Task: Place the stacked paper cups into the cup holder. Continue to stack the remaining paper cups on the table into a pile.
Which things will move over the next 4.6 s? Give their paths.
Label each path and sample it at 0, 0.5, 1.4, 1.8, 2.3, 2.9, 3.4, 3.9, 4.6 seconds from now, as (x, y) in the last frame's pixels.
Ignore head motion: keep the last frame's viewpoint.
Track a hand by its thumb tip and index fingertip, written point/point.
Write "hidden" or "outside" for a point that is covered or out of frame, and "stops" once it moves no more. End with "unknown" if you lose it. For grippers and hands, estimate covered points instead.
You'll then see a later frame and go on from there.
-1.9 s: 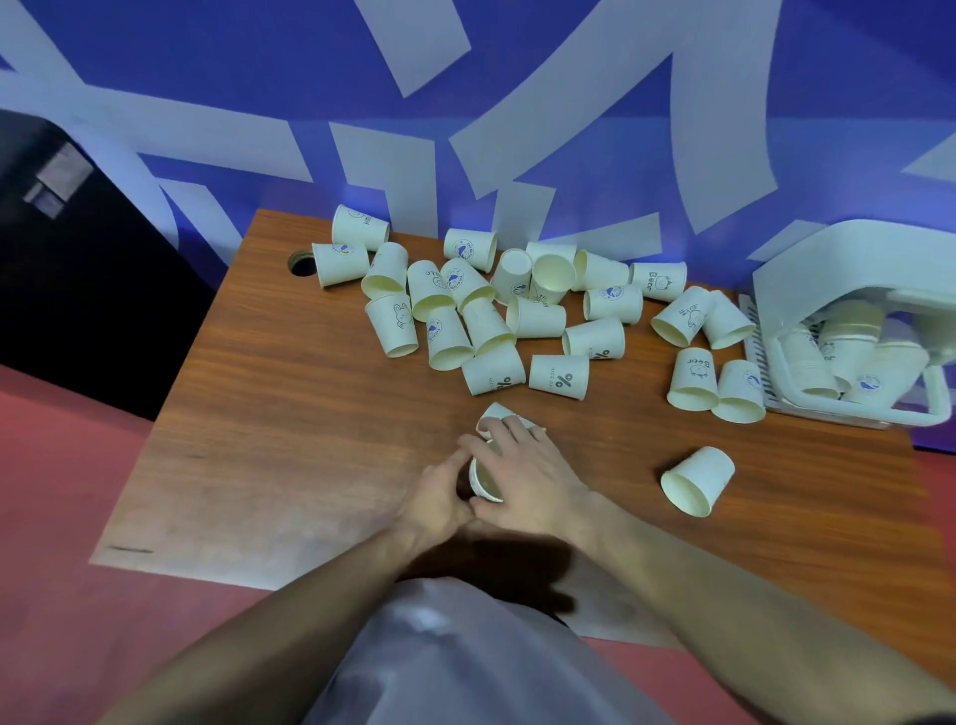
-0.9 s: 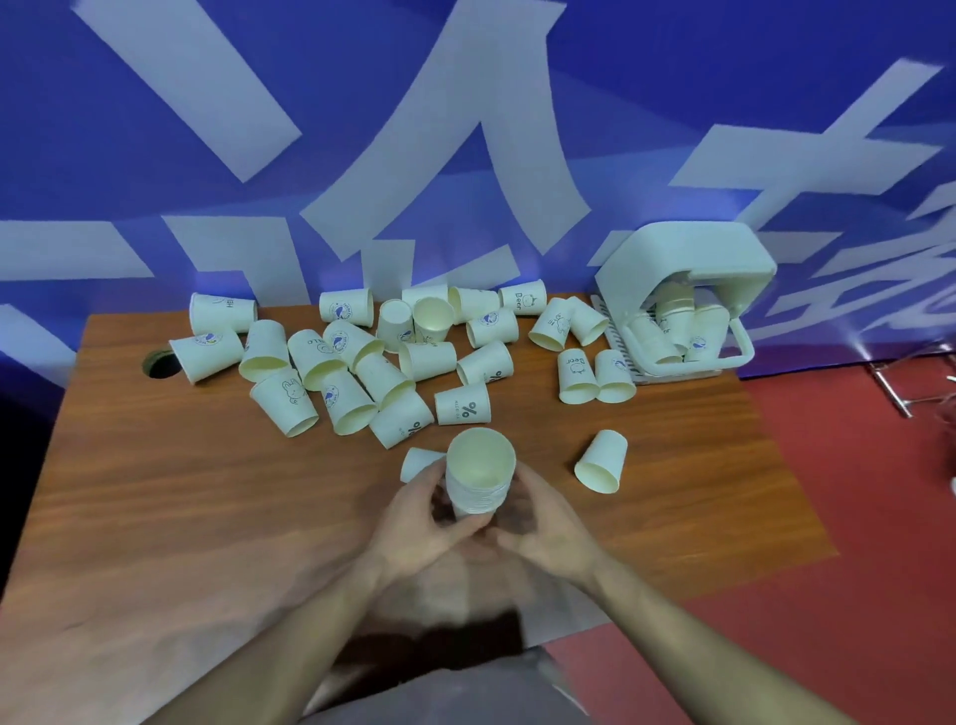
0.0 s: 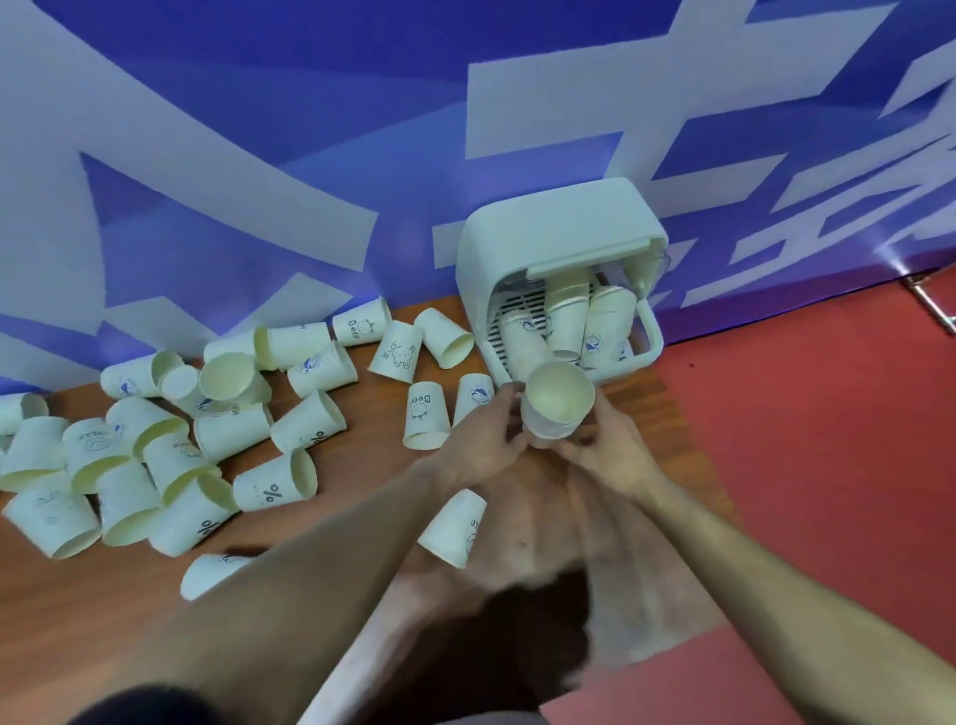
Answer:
white paper cup: (454, 528) (454, 528) (443, 532) (378, 565) (220, 659) (192, 663) (243, 618) (247, 622) hidden
white paper cup: (214, 576) (214, 576) (214, 576) (214, 576) (230, 577) (245, 562) (257, 603) (273, 597) (287, 579)
left hand: (534, 434)/(527, 387) (537, 428)/(540, 397) (394, 591)/(375, 529) (384, 658)/(338, 566) (235, 697)/(197, 640) (192, 699)/(160, 645) (260, 634)/(231, 578) (261, 626)/(238, 578) (268, 614)/(232, 561)
right hand: (541, 443)/(561, 387) (565, 449)/(572, 407) (427, 559)/(429, 480) (366, 565)/(385, 513) (215, 592)/(237, 578) (202, 621)/(215, 566) (202, 657)/(178, 588) (217, 603)/(202, 539) (283, 513)/(266, 467)

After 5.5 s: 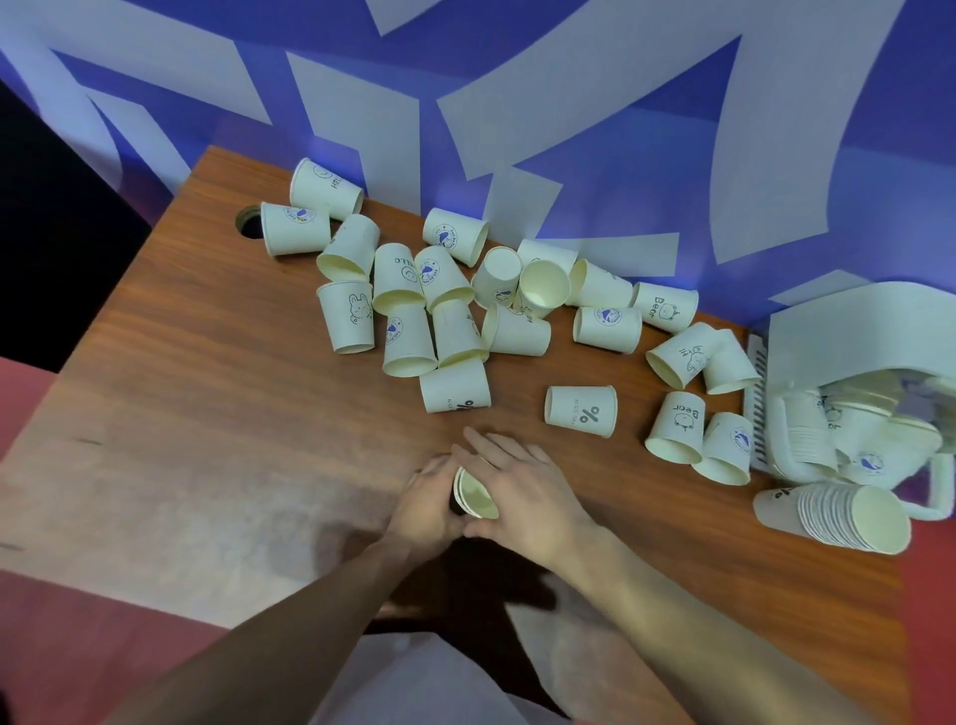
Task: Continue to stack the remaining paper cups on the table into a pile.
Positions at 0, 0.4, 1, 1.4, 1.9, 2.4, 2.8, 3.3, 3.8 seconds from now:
paper cup with percent sign: (581, 410) (581, 410) (567, 451) (529, 441) (487, 488) (482, 490) (538, 499) (578, 488) (570, 489)
paper cup with deer print: (677, 428) (677, 428) (677, 428) (677, 428) (677, 428) (677, 428) (677, 428) (676, 416) (646, 424)
left hand: (491, 519)/(476, 464) (494, 516)/(481, 455) (490, 519)/(479, 453) (492, 518)/(479, 453) (492, 520)/(480, 451) (492, 521)/(478, 457) (544, 529)/(533, 466) (588, 517)/(564, 459) (585, 517)/(555, 458)
right hand: (464, 525)/(452, 442) (478, 488)/(482, 413) (571, 483)/(582, 422) (528, 477)/(533, 414) (473, 524)/(469, 438) (459, 531)/(467, 427) (597, 469)/(609, 418) (649, 438)/(672, 412) (640, 444)/(662, 418)

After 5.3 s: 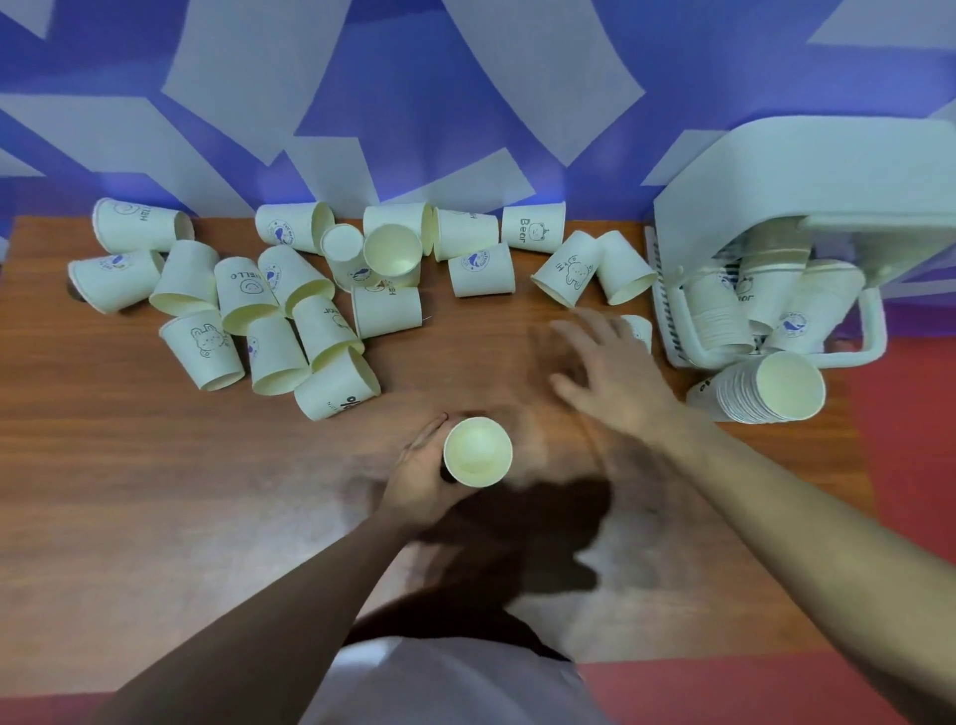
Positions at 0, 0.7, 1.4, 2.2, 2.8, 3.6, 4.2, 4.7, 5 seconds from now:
paper cup with whale print: (638, 330) (608, 346) (476, 436) (477, 457) (481, 455) (477, 455) hidden hidden hidden
paper cup with animal drawing: (568, 268) (568, 268) (568, 268) (568, 268) (568, 256) (507, 343) (473, 462) stops
right hand: (552, 376)/(554, 322) (580, 392)/(588, 360) (449, 469)/(457, 414) (452, 421)/(456, 374) (563, 314)/(520, 271) (506, 379)/(495, 301) (473, 499)/(453, 412) (460, 482)/(454, 393) (540, 340)/(545, 284)

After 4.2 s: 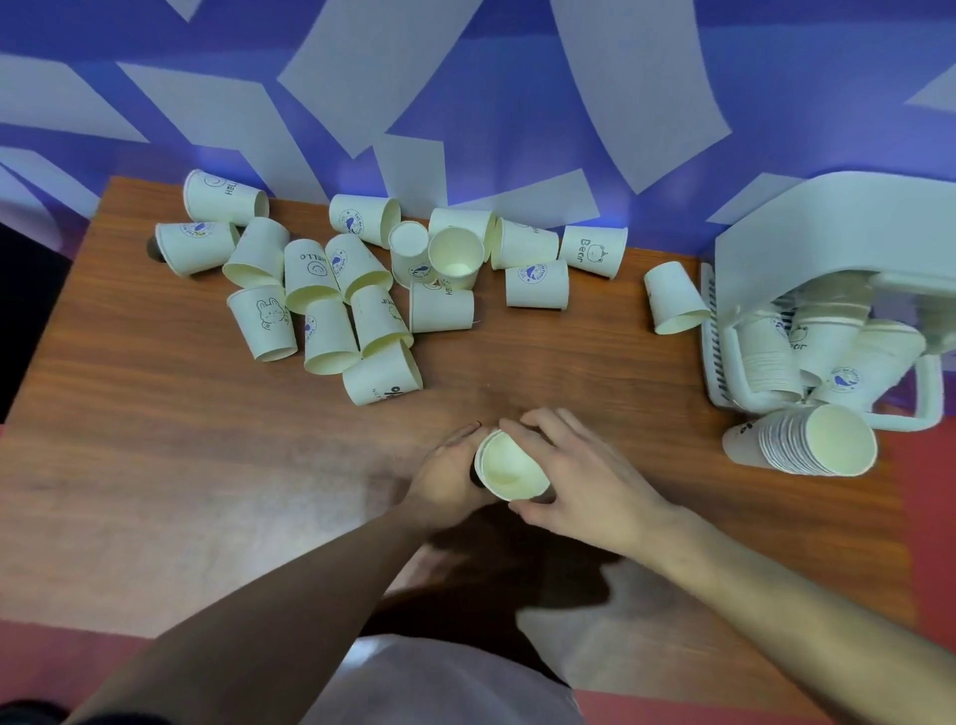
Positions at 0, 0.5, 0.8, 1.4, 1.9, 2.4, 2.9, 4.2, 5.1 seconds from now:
white paper cup: (675, 297) (675, 297) (675, 297) (663, 292) (633, 330) (558, 387) (512, 474) stops
paper cup with whale print: (538, 286) (538, 286) (538, 286) (538, 286) (538, 286) (538, 286) (538, 286) (530, 290) (516, 465)
right hand: (508, 503)/(499, 415) (496, 484)/(500, 397) (590, 358)/(601, 305) (648, 327)/(673, 292) (643, 336)/(634, 304) (575, 367)/(558, 366) (517, 448)/(511, 435) (565, 320)/(535, 267) (520, 494)/(533, 426)

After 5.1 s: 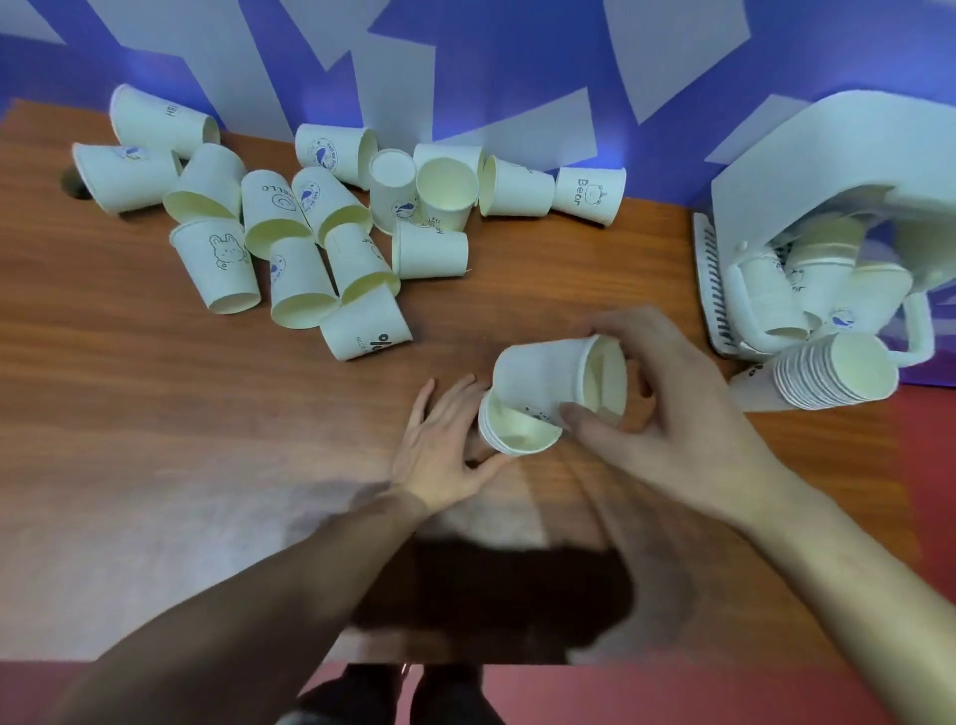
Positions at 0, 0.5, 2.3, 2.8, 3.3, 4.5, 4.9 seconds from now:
paper cup with whale print: (559, 380) (517, 406) (496, 383) hidden hidden hidden hidden
paper cup with deer print: (589, 194) (589, 194) (573, 213) (552, 339) (500, 392) stops
white paper cup: (517, 188) (517, 188) (517, 188) (517, 188) (517, 188) (494, 193) (490, 195)
left hand: (514, 448)/(492, 385) (498, 446)/(486, 379) (503, 418)/(463, 372) unknown
right hand: (565, 414)/(573, 337) (489, 437)/(505, 352) (572, 251)/(594, 182) (550, 379)/(543, 288) (496, 447)/(457, 343) (500, 223)/(509, 156) (494, 221)/(498, 177)

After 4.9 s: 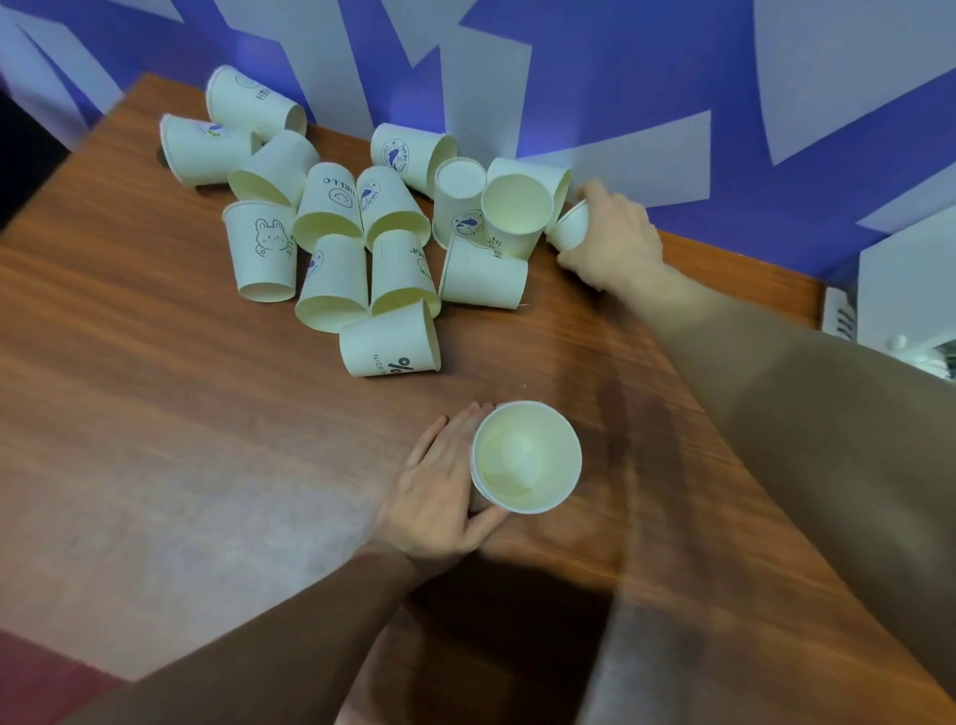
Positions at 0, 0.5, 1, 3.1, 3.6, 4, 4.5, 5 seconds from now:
white paper cup: (571, 226) (611, 230) (556, 415) (528, 452) hidden hidden hidden hidden
white paper cup: (517, 212) (517, 212) (517, 212) (542, 185) (536, 277) (531, 350) (525, 442) (518, 451)
right hand: (566, 255)/(581, 205) (571, 247)/(610, 129) (518, 465)/(525, 315) (559, 194)/(558, 197) unknown

